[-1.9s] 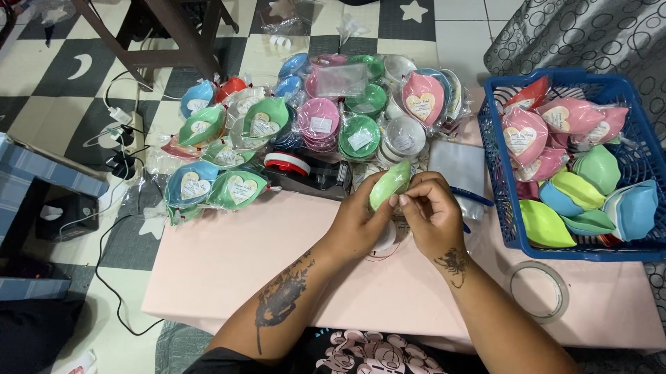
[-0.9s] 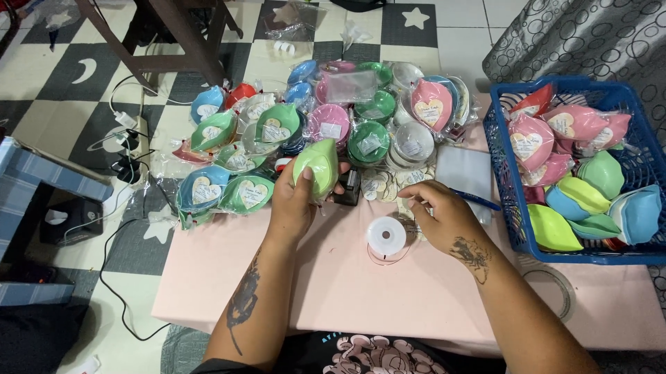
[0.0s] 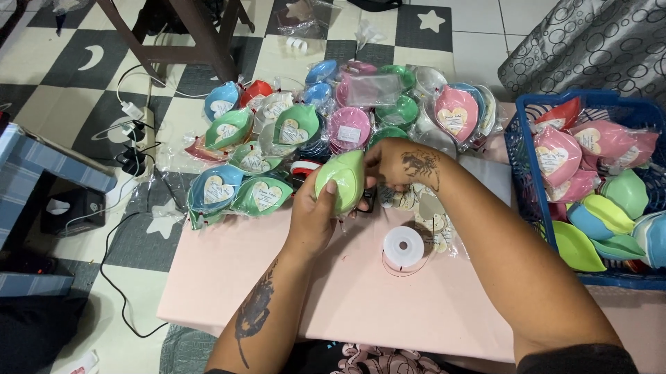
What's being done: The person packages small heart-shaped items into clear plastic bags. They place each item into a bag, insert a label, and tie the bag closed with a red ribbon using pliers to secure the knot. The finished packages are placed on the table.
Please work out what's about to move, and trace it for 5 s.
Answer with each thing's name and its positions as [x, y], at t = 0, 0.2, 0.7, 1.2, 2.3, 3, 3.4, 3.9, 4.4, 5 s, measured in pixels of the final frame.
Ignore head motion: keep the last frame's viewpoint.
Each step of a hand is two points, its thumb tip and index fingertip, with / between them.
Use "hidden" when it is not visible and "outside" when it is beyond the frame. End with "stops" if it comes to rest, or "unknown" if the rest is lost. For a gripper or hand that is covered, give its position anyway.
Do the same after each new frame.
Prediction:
light green leaf dish in clear wrapper: [340, 180] [339, 179] [340, 180] [341, 180] [350, 183] [375, 195] [383, 199] [379, 196] stops
left hand: [331, 179]/[341, 162] [330, 179]/[338, 162] [330, 178]/[339, 159] [332, 180]/[342, 161] [346, 188]/[347, 170] [375, 202]/[374, 180] [380, 206]/[391, 189] [380, 201]/[382, 180] [374, 197]/[374, 178] [378, 201]/[371, 177]
right hand: [364, 176]/[362, 176] [360, 181]/[361, 182] [359, 174]/[362, 179] [378, 187]/[385, 191] [377, 198]/[390, 202] [396, 202]/[418, 158] [397, 201]/[419, 161] [405, 198]/[427, 159] [418, 188]/[420, 184] [400, 208]/[395, 197]

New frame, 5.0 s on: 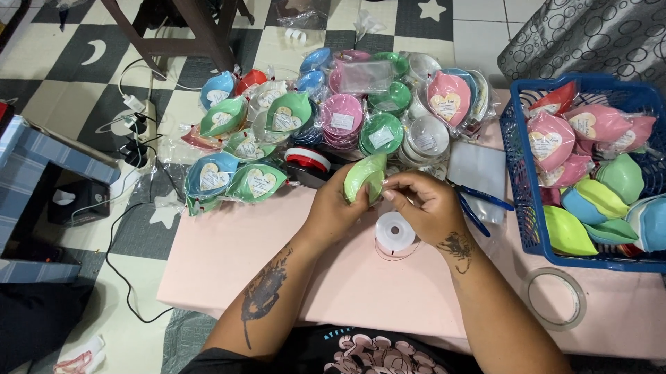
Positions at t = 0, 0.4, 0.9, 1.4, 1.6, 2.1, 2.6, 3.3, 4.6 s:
light green leaf dish in clear wrapper: [365, 179] [369, 180] [372, 182] [373, 184] [373, 184] [376, 184] [377, 184] [369, 183] [631, 107]
left hand: [369, 186]/[363, 163] [373, 189]/[369, 166] [375, 193]/[373, 169] [375, 196]/[375, 172] [377, 196]/[375, 169] [378, 200]/[376, 172] [377, 201]/[377, 172] [359, 181]/[365, 169] [380, 197]/[384, 179]
right hand: [390, 191]/[385, 181] [390, 194]/[389, 164] [391, 192]/[395, 167] [390, 191]/[395, 168] [391, 192]/[395, 167] [390, 190]/[397, 165] [388, 190]/[401, 168] [387, 197]/[392, 170] [640, 119]/[659, 112]

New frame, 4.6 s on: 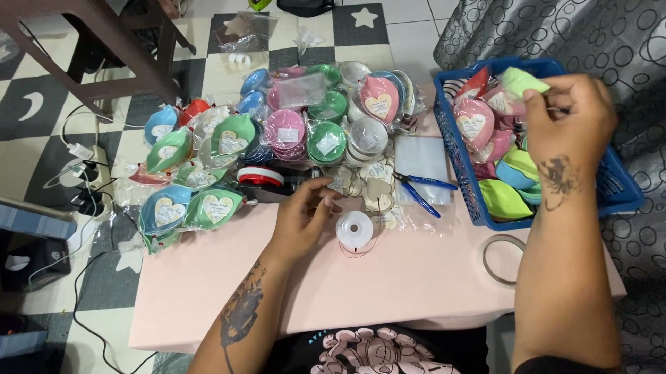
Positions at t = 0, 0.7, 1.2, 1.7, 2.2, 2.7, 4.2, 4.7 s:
light green leaf dish in clear wrapper: [522, 83] [504, 78] stops
blue-handled pliers: [415, 188] [415, 188] [396, 185] [365, 186] [347, 186] stops
small clear plastic bag: [418, 216] [418, 216] [418, 216] [421, 218] [423, 221] [428, 217] [415, 186] [361, 181]
left hand: [329, 200]/[331, 183] [331, 201]/[338, 190] [332, 200]/[339, 194] [333, 201]/[340, 195] [330, 204]/[338, 197] [330, 199]/[339, 194] [337, 205]/[347, 197] [349, 200]/[347, 184]
right hand: [532, 92]/[543, 84] [424, 220]/[422, 205] [415, 205]/[416, 198] [400, 190]/[395, 178] [420, 248]/[417, 231] [393, 244]/[411, 216] [407, 199]/[408, 166] [379, 162]/[364, 159]

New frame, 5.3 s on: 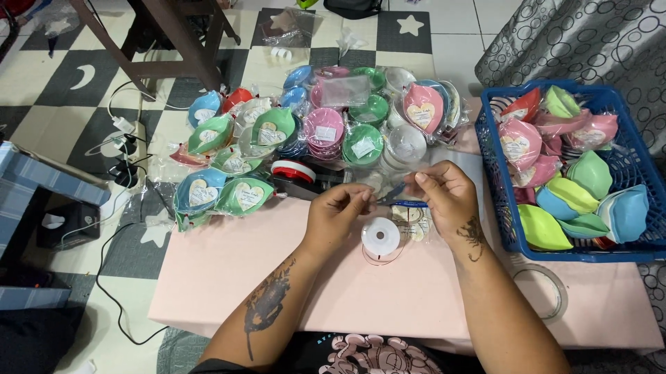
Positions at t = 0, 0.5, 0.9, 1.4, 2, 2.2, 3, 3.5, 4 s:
small clear plastic bag: [390, 187] [378, 177] [377, 182] [377, 182] [393, 184] [385, 184] [366, 185] [370, 201] [376, 195]
left hand: [367, 194]/[372, 188] [353, 189]/[348, 193] [367, 198]/[359, 204] [372, 201]/[364, 207] [376, 219]/[377, 230] [368, 221]/[378, 179] [349, 186]/[352, 179] [360, 189]/[360, 182] [350, 181]/[350, 175]
right hand: [421, 175]/[422, 173] [418, 175]/[439, 159] [376, 206]/[363, 203] [389, 198]/[379, 186] [419, 191]/[410, 187] [412, 197]/[401, 189] [392, 202]/[380, 186] [383, 225]/[381, 181] [407, 191]/[400, 176]

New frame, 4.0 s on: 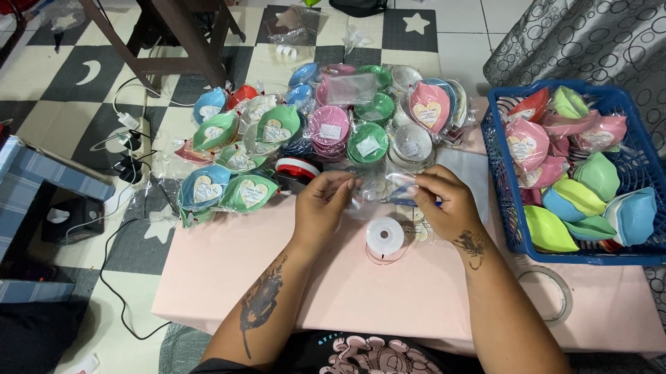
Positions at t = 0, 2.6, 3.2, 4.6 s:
small clear plastic bag: [381, 193] [385, 182] [411, 178] [370, 193]
left hand: [355, 179]/[355, 173] outside [374, 187]/[365, 157] [367, 195]/[374, 157]
right hand: [412, 190]/[405, 175] [429, 182]/[407, 167] [425, 203]/[412, 173] [357, 260]/[363, 187]

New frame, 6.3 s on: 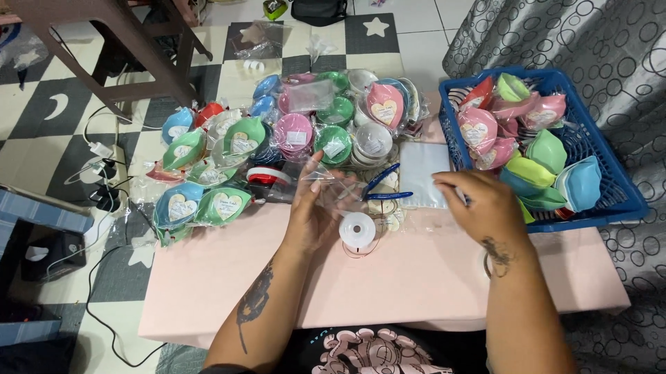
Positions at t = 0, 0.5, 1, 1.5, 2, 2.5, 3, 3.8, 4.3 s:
small clear plastic bag: [325, 188] [327, 190] [329, 189] [330, 188] [326, 188] [305, 179] [313, 187] [315, 189] [336, 185]
lime green leaf dish: [526, 213] [492, 200] [496, 195] [502, 182] [487, 149] [367, 179] [349, 190] [325, 186] [347, 181]
left hand: [316, 185]/[319, 153] [325, 185]/[326, 153] [328, 186]/[328, 154] [328, 186]/[330, 155] [322, 187]/[323, 151] [291, 181]/[274, 151] [330, 188]/[300, 146] [337, 185]/[318, 151] [327, 186]/[328, 156]
right hand: [441, 189]/[433, 178] [497, 199]/[486, 187] [503, 180]/[500, 175] [519, 171]/[518, 147] [509, 153]/[508, 131] [392, 176]/[391, 183] [370, 186]/[365, 193] [370, 183]/[359, 180] [383, 172]/[377, 169]

